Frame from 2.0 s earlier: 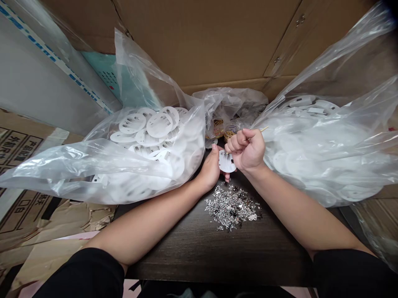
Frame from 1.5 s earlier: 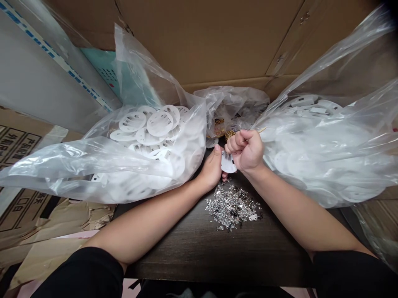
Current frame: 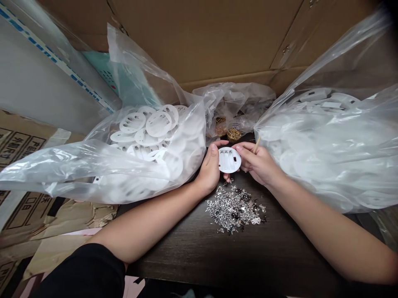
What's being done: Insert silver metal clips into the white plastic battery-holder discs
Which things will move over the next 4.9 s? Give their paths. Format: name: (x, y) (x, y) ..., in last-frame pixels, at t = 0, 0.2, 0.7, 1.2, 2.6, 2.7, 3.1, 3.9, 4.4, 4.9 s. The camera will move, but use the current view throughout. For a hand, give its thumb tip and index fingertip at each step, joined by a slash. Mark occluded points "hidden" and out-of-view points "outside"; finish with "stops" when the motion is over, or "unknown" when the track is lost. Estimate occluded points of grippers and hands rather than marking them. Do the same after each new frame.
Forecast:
white plastic battery-holder disc: (229, 160) (230, 160) (232, 162) (233, 164) (234, 166) (234, 166) (234, 166) (232, 160) stops
thin wooden stick: (256, 147) (255, 146) (250, 154) (247, 156) (244, 154) (244, 154) (245, 154) (262, 168) (259, 194) (269, 189)
left hand: (216, 143)/(229, 144) (218, 144)/(230, 145) (222, 145)/(232, 147) (226, 149)/(234, 149) (230, 151)/(235, 149) (230, 151)/(235, 149) (231, 150)/(236, 149) (237, 150)/(231, 154) (238, 151)/(229, 157) (238, 153)/(230, 159)
right hand: (235, 148)/(231, 151) (234, 149)/(230, 154) (233, 152)/(231, 154) (232, 154)/(233, 159) (234, 152)/(243, 162) (234, 151)/(243, 161) (235, 147)/(244, 161) (249, 172)/(253, 176) (251, 194)/(250, 196) (256, 188)/(256, 192)

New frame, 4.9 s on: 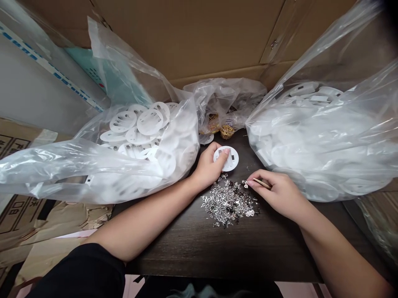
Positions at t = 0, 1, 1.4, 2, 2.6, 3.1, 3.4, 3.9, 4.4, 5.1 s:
thin wooden stick: (261, 183) (266, 192) (267, 193) (270, 191) (271, 184) (264, 191) (222, 212) (218, 218) (257, 197) (242, 151)
small silver metal clip: hidden hidden hidden hidden hidden hidden hidden hidden (226, 196) (223, 148)
left hand: (230, 149)/(223, 155) (231, 149)/(224, 155) (232, 148)/(225, 155) (232, 149)/(225, 155) (233, 148)/(225, 155) (233, 148)/(226, 155) (232, 148)/(225, 155) (233, 149)/(226, 156) (232, 149)/(225, 156) (215, 140)/(223, 154)
right hand: (249, 182)/(249, 186) (259, 197)/(258, 197) (257, 200)/(257, 200) (259, 194)/(259, 198) (261, 185)/(258, 185) (255, 194)/(254, 193) (226, 208)/(226, 206) (222, 210)/(220, 210) (231, 196)/(228, 196) (228, 149)/(224, 146)

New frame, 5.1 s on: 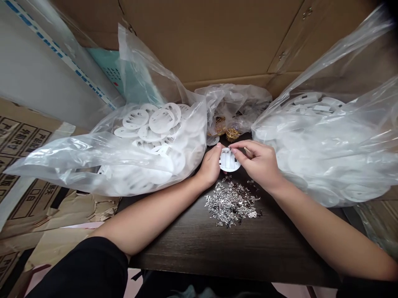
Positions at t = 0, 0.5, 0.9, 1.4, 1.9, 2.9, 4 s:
thin wooden stick: (248, 153) (242, 155) (245, 158) (247, 157) (246, 156) (234, 170) (235, 168)
right hand: (234, 150)/(231, 147) (234, 152)/(228, 147) (232, 153)/(228, 151) (232, 151)/(227, 149) (230, 152)/(227, 150) (227, 160)/(224, 154) (228, 158)/(225, 153)

